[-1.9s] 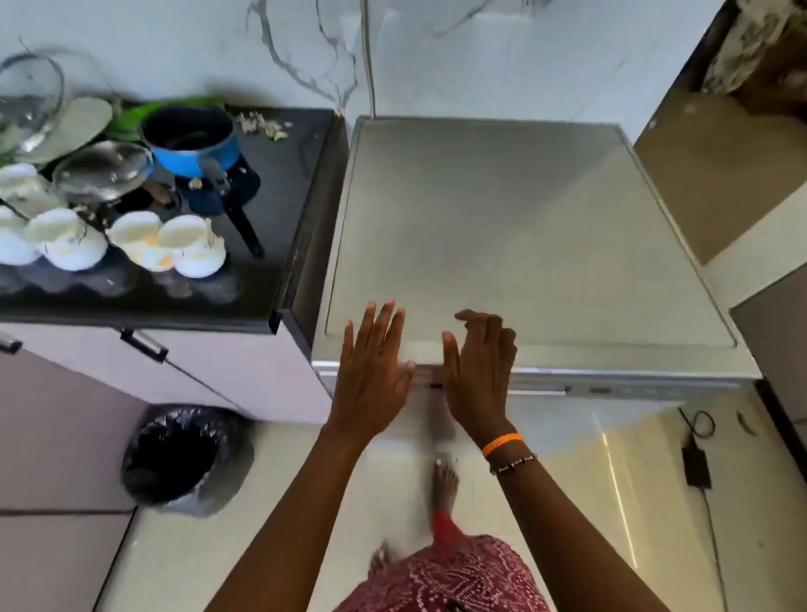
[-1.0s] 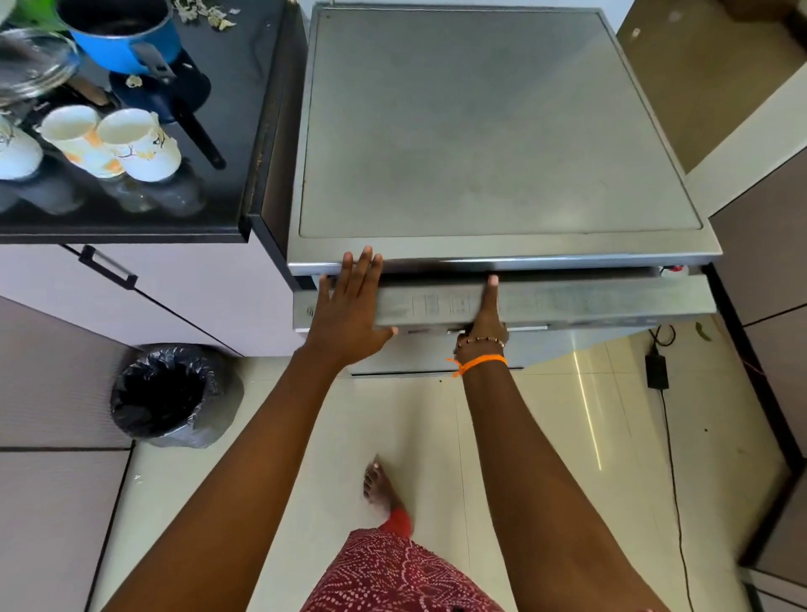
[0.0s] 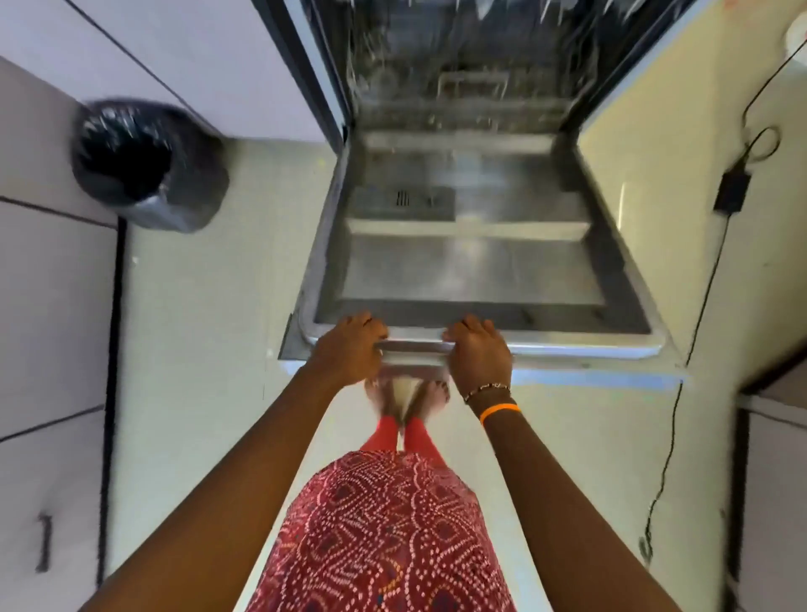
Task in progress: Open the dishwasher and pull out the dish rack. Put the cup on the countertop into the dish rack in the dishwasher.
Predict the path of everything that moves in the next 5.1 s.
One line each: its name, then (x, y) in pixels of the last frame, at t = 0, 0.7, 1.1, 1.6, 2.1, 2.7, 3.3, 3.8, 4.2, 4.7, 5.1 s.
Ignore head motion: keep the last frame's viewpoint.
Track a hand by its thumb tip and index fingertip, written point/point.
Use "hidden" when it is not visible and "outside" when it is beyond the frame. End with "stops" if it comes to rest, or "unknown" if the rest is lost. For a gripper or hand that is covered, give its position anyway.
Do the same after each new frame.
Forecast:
dishwasher door: (473, 259) (455, 294) (446, 264) stops
wire dish rack: outside outside outside outside outside (501, 47) (501, 85) (438, 78) stops
left hand: (377, 350)/(385, 331) (389, 384)/(392, 353) (382, 300)/(385, 269) (383, 91)/(388, 62) (425, 47)/outside (411, 211)/(414, 179) (396, 264)/(405, 251) (59, 170)/(82, 158) outside outside outside
right hand: (460, 355)/(450, 346) (441, 383)/(434, 375) (424, 291)/(413, 289) (443, 11)/outside outside (462, 174)/(462, 183) (458, 241)/(447, 242) (97, 151)/(107, 153) outside outside outside

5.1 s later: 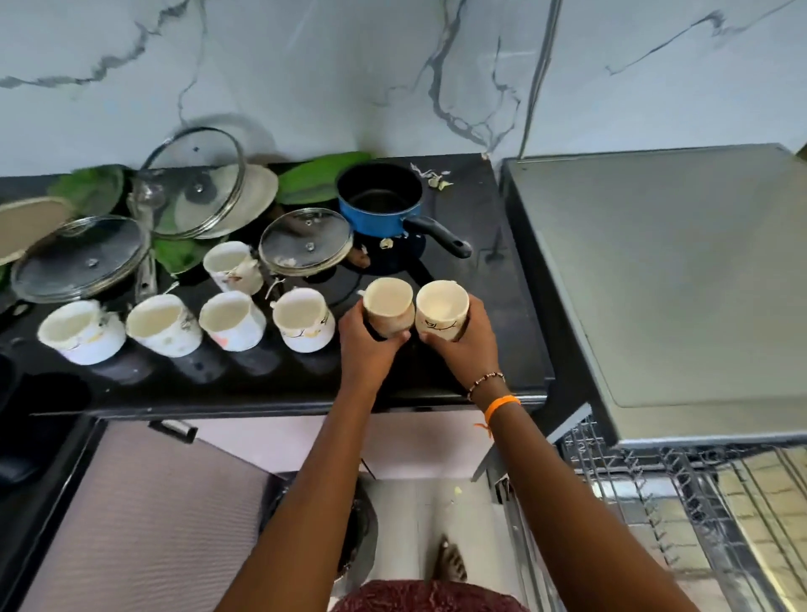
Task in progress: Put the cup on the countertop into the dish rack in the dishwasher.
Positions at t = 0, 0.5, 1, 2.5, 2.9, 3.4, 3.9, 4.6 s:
white cup with dark pattern: (443, 309) (473, 366) (665, 605) outside outside stops
white cup with orange pattern: (388, 305) (419, 342) (603, 518) (647, 597) stops
white cup with dark pattern: (304, 319) (304, 319) (304, 319) (304, 319) (304, 319) (304, 319) (314, 326) (616, 546)
white cup with pink flower: (233, 321) (233, 321) (233, 321) (233, 321) (233, 321) (233, 321) (245, 316) (562, 480)
left hand: (410, 335)/(371, 302) (441, 374)/(405, 327) (610, 573)/(595, 494) (660, 591)/(672, 578) (535, 504)/(545, 498) (252, 408)/(261, 392) (268, 335)/(226, 320) (578, 521)/(548, 445)
right hand: (421, 335)/(451, 293) (444, 386)/(492, 351) (621, 599)/(699, 609) outside (591, 546)/(576, 529) (332, 377)/(338, 361) (292, 352)/(331, 310) (577, 545)/(651, 560)

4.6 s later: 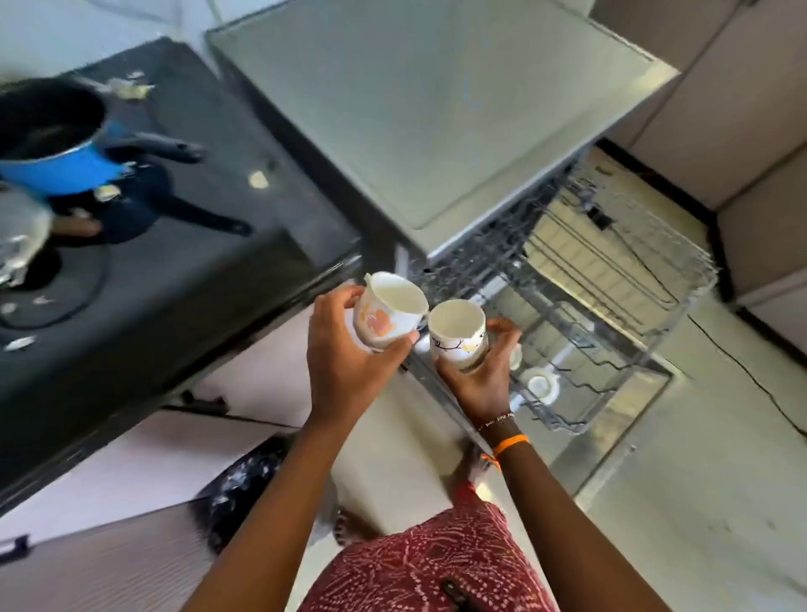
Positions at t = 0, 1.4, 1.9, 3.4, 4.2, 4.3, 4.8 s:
white cup with dark pattern: (458, 333) (573, 346) (575, 343) hidden hidden hidden hidden
white cup with pink flower: (388, 310) (556, 317) (553, 312) hidden hidden hidden hidden
white floral cup: hidden hidden hidden outside (112, 385) (186, 368) (550, 311)
white cup with gold and black pattern: hidden hidden hidden outside outside (41, 412) (496, 291)
left hand: (415, 333)/(367, 291) (542, 330)/(553, 302) (542, 318)/(548, 299) outside (6, 450)/outside (106, 420)/outside (522, 318)/(490, 264)
right hand: (434, 353)/(482, 326) (566, 357)/(573, 330) (566, 347)/(575, 325) outside (78, 442)/(102, 365) (144, 415)/(181, 345) (534, 320)/(568, 305)

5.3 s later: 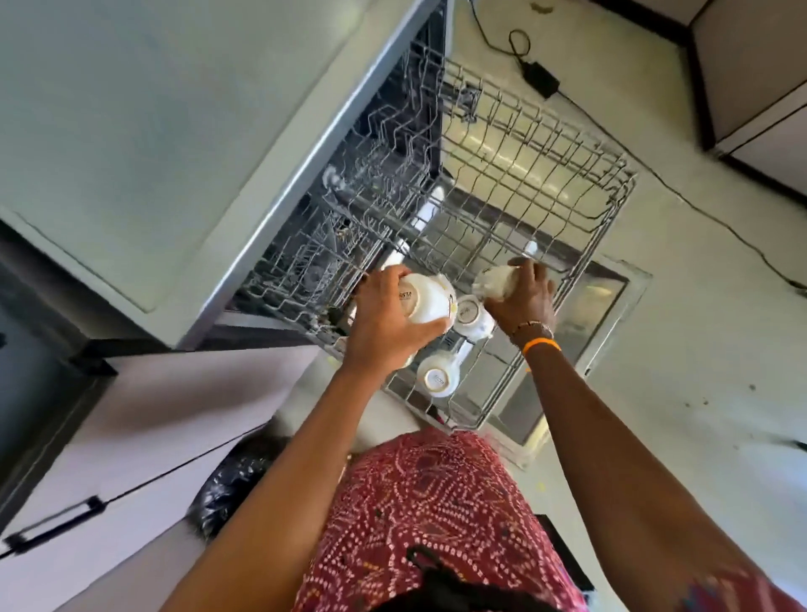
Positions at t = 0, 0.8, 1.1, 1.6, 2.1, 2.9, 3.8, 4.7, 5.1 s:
white floral cup: (496, 283) (508, 272) stops
white cup with gold and black pattern: (427, 300) (434, 269) (455, 239) (460, 250) stops
left hand: (447, 321)/(408, 273) (451, 283)/(404, 201) (431, 277)/(423, 247) (425, 296)/(412, 265) (432, 309)/(426, 279) (348, 338)/(354, 322) outside outside outside
right hand: (485, 298)/(509, 266) (422, 278)/(426, 253) (442, 252)/(456, 218) (453, 296)/(460, 281) (472, 340)/(470, 295) (380, 339)/(375, 323) outside outside outside

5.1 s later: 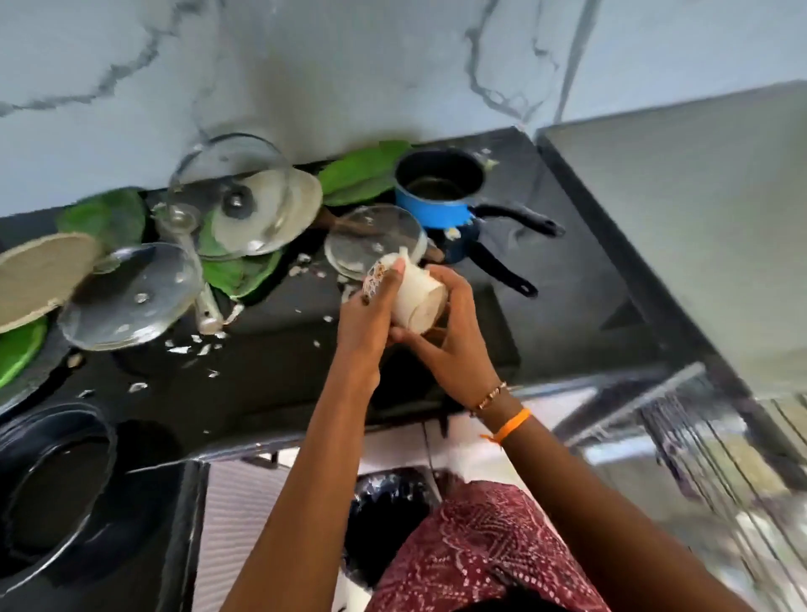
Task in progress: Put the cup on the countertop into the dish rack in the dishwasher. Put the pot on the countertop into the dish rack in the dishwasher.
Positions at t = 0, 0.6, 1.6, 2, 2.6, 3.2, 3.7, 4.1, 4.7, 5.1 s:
white cup with brown flowers: (407, 293) outside outside outside outside stops
left hand: (395, 262)/(404, 278) (781, 463)/(806, 489) outside outside outside (653, 447)/(661, 440) (364, 479)/(378, 464) (266, 450)/(284, 432) (245, 340)/(255, 325) (322, 278)/(332, 276)
right hand: (390, 331)/(426, 273) outside outside outside outside (730, 456)/(694, 443) (445, 453)/(420, 466) (325, 395)/(303, 409) (281, 296)/(262, 302) (360, 239)/(349, 240)

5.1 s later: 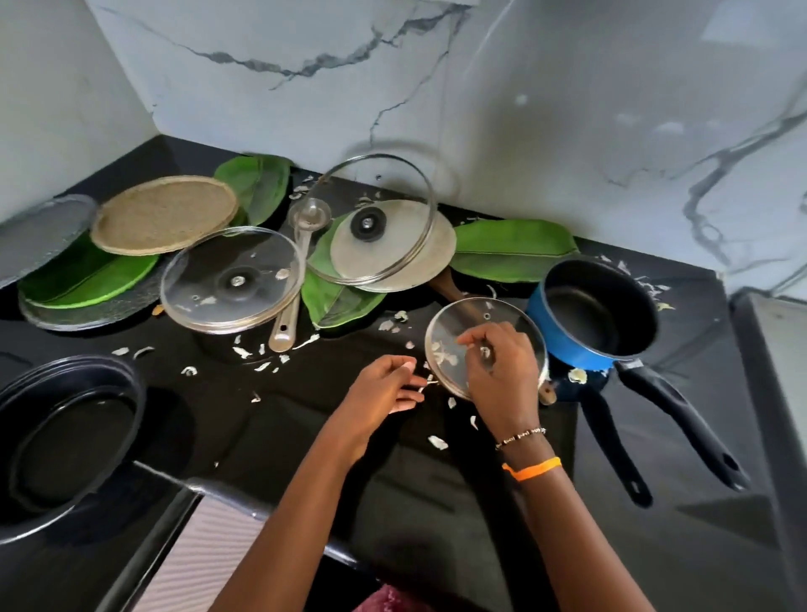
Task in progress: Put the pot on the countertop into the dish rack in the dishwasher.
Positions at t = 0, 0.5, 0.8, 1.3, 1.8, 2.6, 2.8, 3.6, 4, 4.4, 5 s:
blue saucepan: (593, 313) (593, 313) (596, 315) (512, 184) (66, 293) outside outside outside outside outside outside
black pot: (61, 442) (61, 442) (61, 442) (61, 442) (61, 442) (189, 425) (361, 493) outside outside outside outside
left hand: (409, 362)/(421, 362) (445, 351)/(452, 347) (451, 357)/(451, 348) (431, 311)/(418, 298) (154, 395)/(165, 391) outside outside outside outside outside outside
right hand: (472, 345)/(460, 341) (593, 341)/(612, 321) (614, 398)/(655, 358) (522, 292)/(552, 267) (188, 425)/(170, 417) (186, 511)/(196, 507) outside unknown

